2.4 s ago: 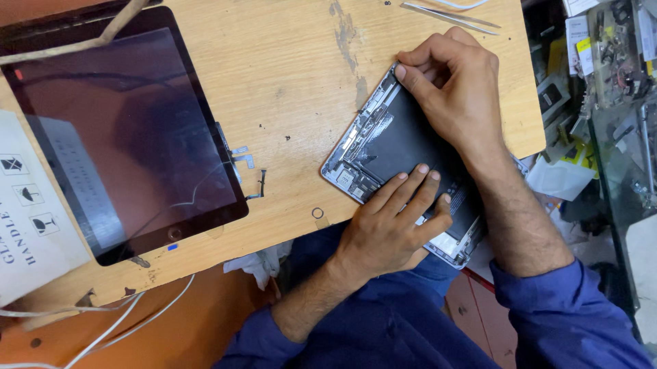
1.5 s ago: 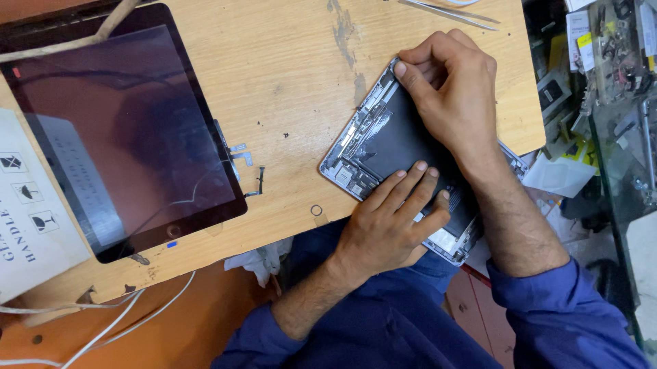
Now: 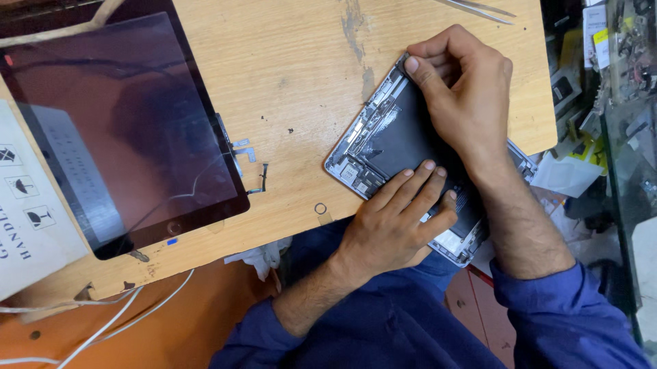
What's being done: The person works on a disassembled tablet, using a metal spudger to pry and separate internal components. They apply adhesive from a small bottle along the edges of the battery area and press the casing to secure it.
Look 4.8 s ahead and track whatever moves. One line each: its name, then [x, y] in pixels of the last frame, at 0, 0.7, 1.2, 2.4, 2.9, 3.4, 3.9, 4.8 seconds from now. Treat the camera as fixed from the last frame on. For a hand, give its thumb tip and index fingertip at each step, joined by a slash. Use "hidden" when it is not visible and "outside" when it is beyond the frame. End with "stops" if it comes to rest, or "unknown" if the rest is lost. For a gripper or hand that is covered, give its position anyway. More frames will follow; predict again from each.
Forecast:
small flat metal blade: [407, 55] [398, 64] [388, 75] [392, 71] [380, 86] [387, 76] [369, 89] [378, 83]
left hand: [436, 215]/[444, 200] [438, 213]/[445, 198] [436, 217]/[444, 201] [432, 219]/[441, 201] [429, 220]/[441, 203] [426, 222]/[438, 204] [426, 224]/[447, 207] [421, 229]/[443, 208]
right hand: [412, 59]/[419, 53] [403, 68]/[411, 59] [395, 80]/[403, 71] [394, 79]/[401, 71] [386, 91]/[395, 83] [387, 84]/[398, 80] [375, 98]/[385, 90] [377, 94]/[389, 90]

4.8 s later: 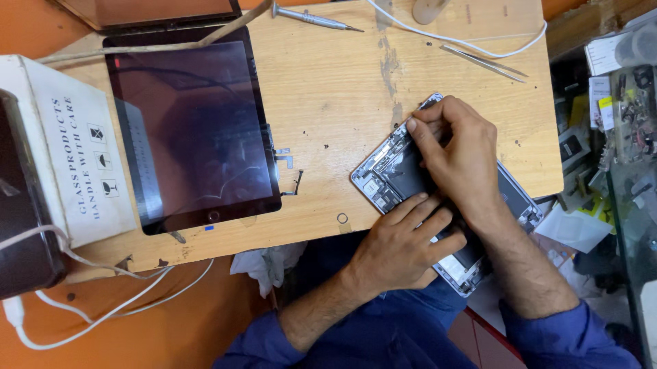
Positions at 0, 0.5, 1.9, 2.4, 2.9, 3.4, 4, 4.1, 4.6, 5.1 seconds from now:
opened tablet chassis with black battery: [447, 195] [450, 196] [449, 190] [451, 192] [455, 199] [456, 194] [462, 196] [461, 197] [449, 200] [434, 199]
small flat metal blade: [409, 119] [396, 132] [393, 132] [398, 129] [405, 127] [396, 133] [408, 129] [406, 130] [512, 89] [508, 92]
left hand: [435, 254]/[458, 235] [434, 254]/[460, 240] [443, 250]/[465, 234] [436, 250]/[465, 233] [439, 261]/[468, 237] [447, 255]/[468, 239] [442, 262]/[464, 242] [443, 261]/[463, 242] [422, 255]/[452, 234] [393, 241]/[417, 223]
right hand: [407, 128]/[417, 126] [398, 139]/[408, 132] [396, 139]/[405, 131] [397, 136]/[406, 130] [405, 132]/[413, 130] [401, 141]/[407, 133] [409, 138]/[417, 132] [409, 136]/[416, 133] [517, 87]/[525, 77] [521, 97]/[523, 91]

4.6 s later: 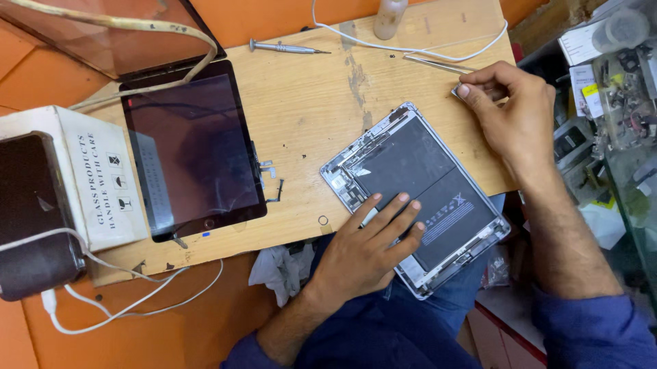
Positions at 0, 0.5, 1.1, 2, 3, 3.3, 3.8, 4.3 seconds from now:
opened tablet chassis with black battery: [414, 198] [399, 198] [394, 195] [393, 193] [392, 187] [389, 185] [383, 177] [383, 177]
small squeeze bottle with green nozzle: [390, 17] [390, 17] [390, 17] [390, 17] [390, 17] [388, 30] [413, 108] [406, 109]
left hand: [396, 252]/[419, 228] [366, 240]/[385, 221] [409, 309]/[398, 242] [409, 286]/[407, 248] [390, 274]/[375, 219] [390, 287]/[380, 217] [379, 281]/[373, 210] [380, 280]/[373, 211]
right hand: [458, 89]/[463, 79] [464, 97]/[464, 92] [409, 110]/[391, 102] [432, 103]/[425, 94] [438, 42]/outside [379, 22]/[403, 2] [396, 119]/[392, 86] [391, 119]/[382, 93]

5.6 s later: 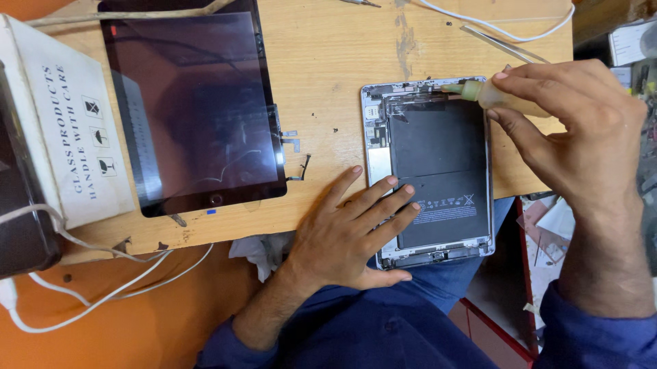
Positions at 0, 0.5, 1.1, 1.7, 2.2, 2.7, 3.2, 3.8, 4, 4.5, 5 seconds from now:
opened tablet chassis with black battery: [428, 171] [430, 174] [434, 186] [441, 182] [444, 180] [441, 173] stops
small flat metal blade: [515, 84] [515, 84] [515, 84] [514, 81] [419, 102] [406, 102] [403, 101] [403, 101] [401, 106] stops
small squeeze bottle with green nozzle: [501, 97] [552, 91] [503, 2] [501, 4] [501, 4] hidden hidden hidden hidden hidden hidden
left hand: [408, 281]/[413, 208] [410, 283]/[417, 209] [372, 270]/[423, 220] [400, 255]/[436, 220] [426, 243]/[445, 221] [425, 240]/[440, 226] [426, 242]/[439, 225] [426, 241]/[438, 226] [428, 241]/[438, 227] [427, 240]/[438, 226] [423, 243]/[436, 228]
right hand: [497, 112]/[506, 85] [542, 97]/[567, 48] outside [519, 93]/[539, 85] [426, 110]/[431, 95] [409, 106]/[417, 101] [405, 104]/[412, 102] [403, 105]/[411, 104] [403, 104]/[411, 103] [402, 104]/[410, 104] [396, 107]/[404, 104]

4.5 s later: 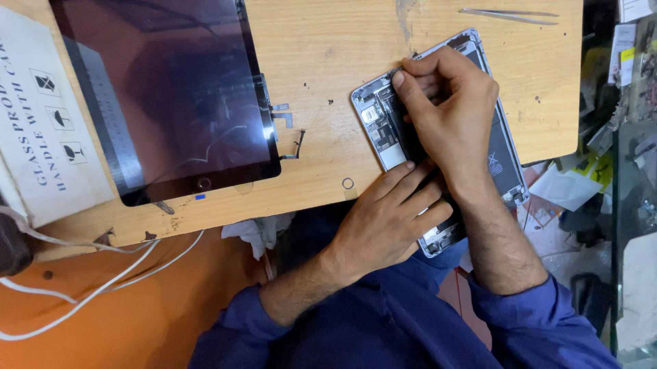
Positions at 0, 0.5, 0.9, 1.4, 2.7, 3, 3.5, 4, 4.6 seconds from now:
small flat metal blade: [397, 71] [392, 72] [391, 70] [387, 69] [364, 84] [368, 82] [366, 80] [357, 85] [362, 85]
left hand: [428, 217]/[440, 202] [424, 220]/[438, 204] [425, 218]/[438, 203] [423, 218]/[436, 204] [422, 221]/[446, 199] [421, 220]/[444, 198] [422, 221]/[442, 202] [419, 222]/[437, 207] [418, 226]/[435, 209]
right hand: [401, 70]/[409, 70] [394, 73]/[402, 70] [392, 72]/[402, 70] [391, 69]/[397, 68] [367, 87]/[374, 82] [374, 81]/[384, 81] [370, 87]/[378, 80] [361, 93]/[366, 83] [361, 90]/[366, 81]

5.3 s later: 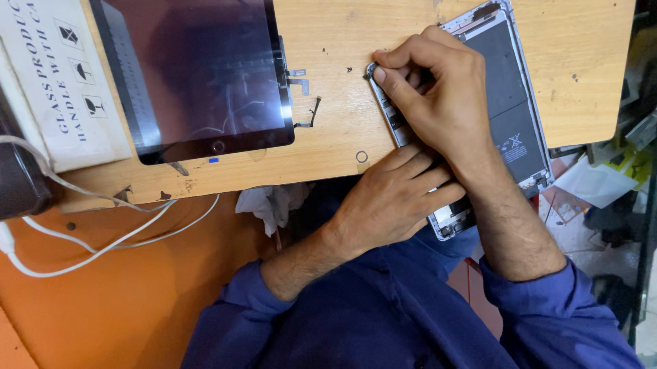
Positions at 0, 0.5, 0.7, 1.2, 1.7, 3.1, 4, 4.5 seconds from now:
small flat metal blade: [376, 67] [376, 64] [383, 54] [384, 56] [384, 58] [377, 61] [375, 61] [363, 71]
right hand: [378, 69]/[384, 56] [377, 69]/[384, 56] [389, 62]/[393, 53] [389, 61]/[392, 51] [388, 63]/[392, 54] [382, 64]/[388, 51] [380, 66]/[385, 56] [366, 78]/[372, 66]

